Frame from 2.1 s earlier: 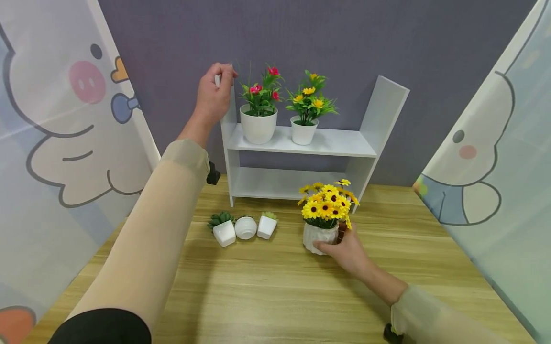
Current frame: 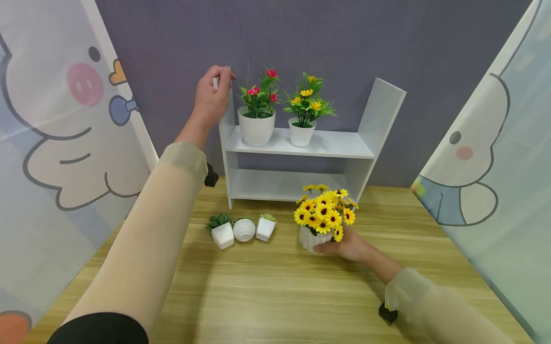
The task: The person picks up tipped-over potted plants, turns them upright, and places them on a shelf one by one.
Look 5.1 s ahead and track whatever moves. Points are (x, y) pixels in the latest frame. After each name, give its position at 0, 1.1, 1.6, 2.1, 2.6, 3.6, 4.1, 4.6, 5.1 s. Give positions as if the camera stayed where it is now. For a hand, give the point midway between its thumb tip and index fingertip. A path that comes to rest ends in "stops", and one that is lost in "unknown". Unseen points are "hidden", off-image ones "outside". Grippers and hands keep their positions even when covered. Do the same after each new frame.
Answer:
yellow sunflowers in ribbed white pot: (321, 221) (347, 172) (359, 133) (355, 118) (350, 118) stops
right hand: (317, 235) (338, 190) (355, 148) (354, 135) (351, 134) (352, 134) (351, 132) (352, 132) (348, 155)

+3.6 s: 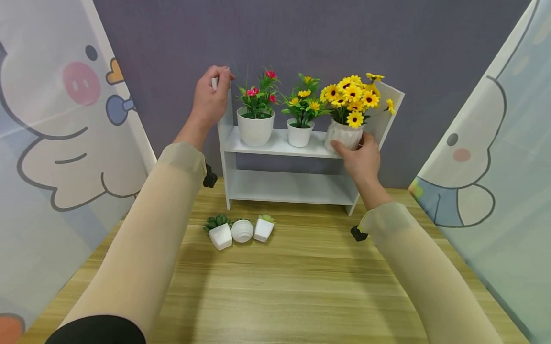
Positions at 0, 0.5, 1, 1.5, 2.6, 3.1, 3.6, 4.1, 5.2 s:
right hand: (350, 135) (350, 133) (350, 133) (347, 156) (270, 236) (262, 236) (264, 236) (271, 233) (272, 229)

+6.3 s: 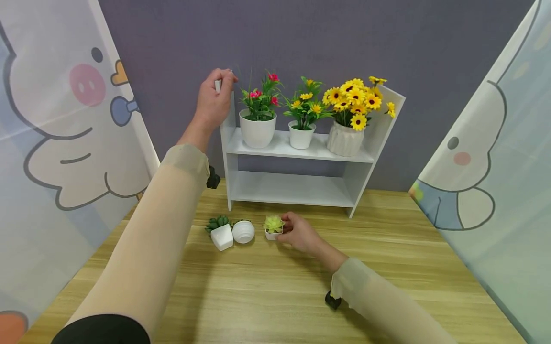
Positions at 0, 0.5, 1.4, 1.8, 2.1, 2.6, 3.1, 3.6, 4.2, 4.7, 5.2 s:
light green succulent in square white pot: (274, 227) (274, 227) (312, 199) (332, 193) (339, 194) stops
right hand: (276, 232) (275, 231) (315, 199) (337, 193) (344, 195) (349, 195) (349, 195) (352, 201) (329, 229) (286, 236) (258, 236)

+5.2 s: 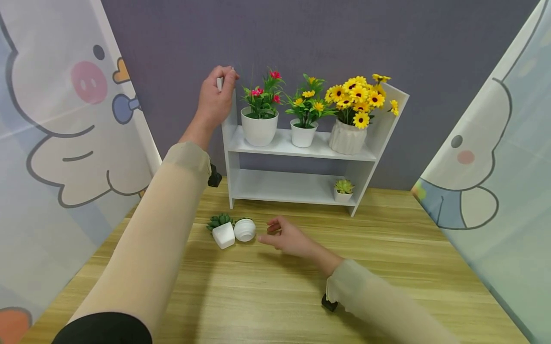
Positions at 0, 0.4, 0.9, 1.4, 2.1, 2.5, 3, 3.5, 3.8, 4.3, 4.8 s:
green succulent in round white pot: (245, 229) (245, 229) (245, 230) (247, 230) (252, 229) (254, 228) (253, 228) (267, 210) (282, 196) (295, 188) (295, 186)
right hand: (260, 234) (248, 232) (244, 231) (247, 234) (253, 238) (254, 237) (252, 236) (266, 217) (282, 201) (295, 193) (296, 191)

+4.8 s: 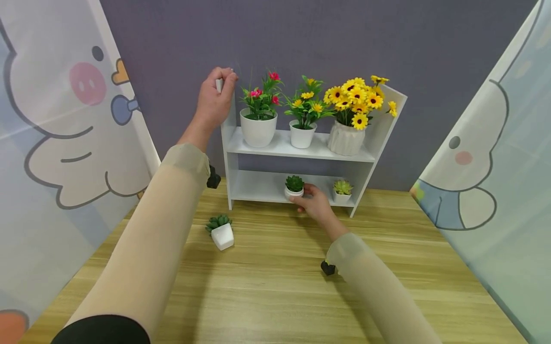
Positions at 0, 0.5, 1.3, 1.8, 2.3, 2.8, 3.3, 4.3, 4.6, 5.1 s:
right hand: (295, 192) (297, 192) (305, 212) (280, 227) (252, 234) (228, 241) (220, 240) (218, 233) (220, 234) (228, 236)

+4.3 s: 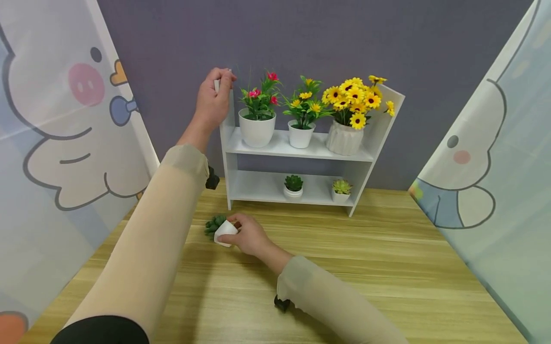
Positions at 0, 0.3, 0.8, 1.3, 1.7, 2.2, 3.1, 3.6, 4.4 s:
dark green succulent in square white pot: (222, 230) (221, 232) (225, 231) (232, 230) (235, 230) (236, 229) (247, 201) (251, 192) (254, 185)
right hand: (218, 233) (219, 234) (227, 236) (237, 236) (239, 237) (237, 236) (251, 203) (254, 194) (258, 187)

